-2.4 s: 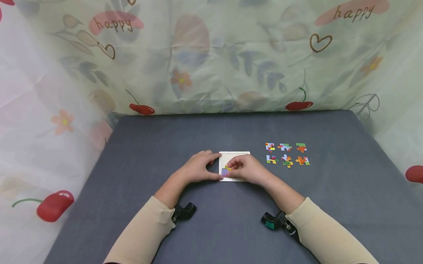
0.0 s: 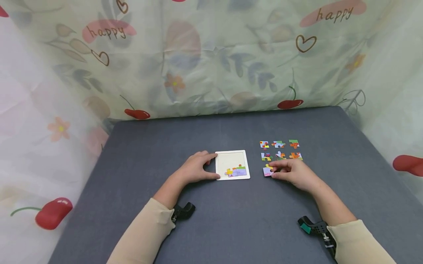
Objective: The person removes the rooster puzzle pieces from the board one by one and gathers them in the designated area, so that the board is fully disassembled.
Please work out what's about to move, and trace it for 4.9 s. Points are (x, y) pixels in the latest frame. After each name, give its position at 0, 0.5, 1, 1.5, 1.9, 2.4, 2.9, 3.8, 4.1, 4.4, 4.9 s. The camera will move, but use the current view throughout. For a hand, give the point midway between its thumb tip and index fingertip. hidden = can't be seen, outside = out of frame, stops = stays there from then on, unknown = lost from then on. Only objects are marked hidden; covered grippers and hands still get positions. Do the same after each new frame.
yellow and lavender puzzle piece: (231, 172) (231, 172) (231, 172) (231, 172) (231, 172) (230, 172) (232, 175) (240, 174) (250, 171) (259, 170) (275, 168)
right hand: (268, 169) (267, 169) (266, 165) (259, 152) (242, 161) (233, 171) (234, 174) (243, 174) (252, 171) (261, 171) (275, 168)

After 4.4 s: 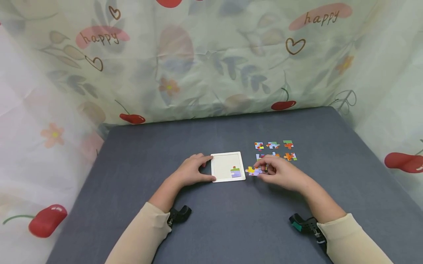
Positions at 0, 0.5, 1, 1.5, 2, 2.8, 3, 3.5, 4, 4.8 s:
yellow and lavender puzzle piece: (253, 171) (269, 168) (279, 169) stops
right hand: (255, 171) (269, 168) (279, 168) (279, 169) (281, 158) (251, 155) (243, 162) (236, 171) stops

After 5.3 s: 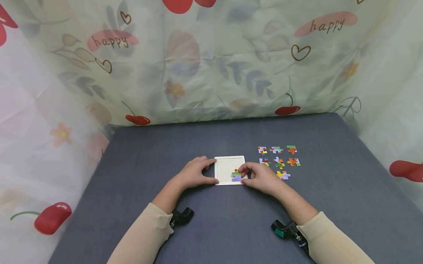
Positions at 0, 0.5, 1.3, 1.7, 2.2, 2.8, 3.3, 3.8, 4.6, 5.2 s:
green and lavender corner puzzle piece: (236, 176) (235, 177) (236, 175) (241, 168) (251, 161) (246, 170) (246, 170) (245, 174) (244, 179) (243, 180)
right hand: (239, 176) (237, 176) (238, 174) (242, 167) (254, 159) (245, 168) (242, 168) (243, 172) (246, 179) (246, 180)

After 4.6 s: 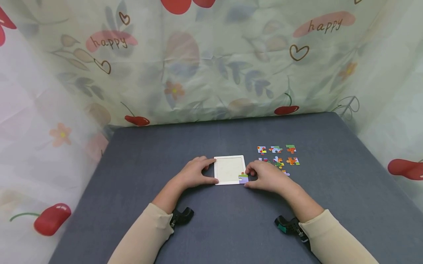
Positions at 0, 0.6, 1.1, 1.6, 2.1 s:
green and lavender corner puzzle piece: (243, 178) (243, 180) (249, 170) (266, 160) (289, 153)
right hand: (245, 178) (245, 180) (252, 171) (269, 162) (290, 155)

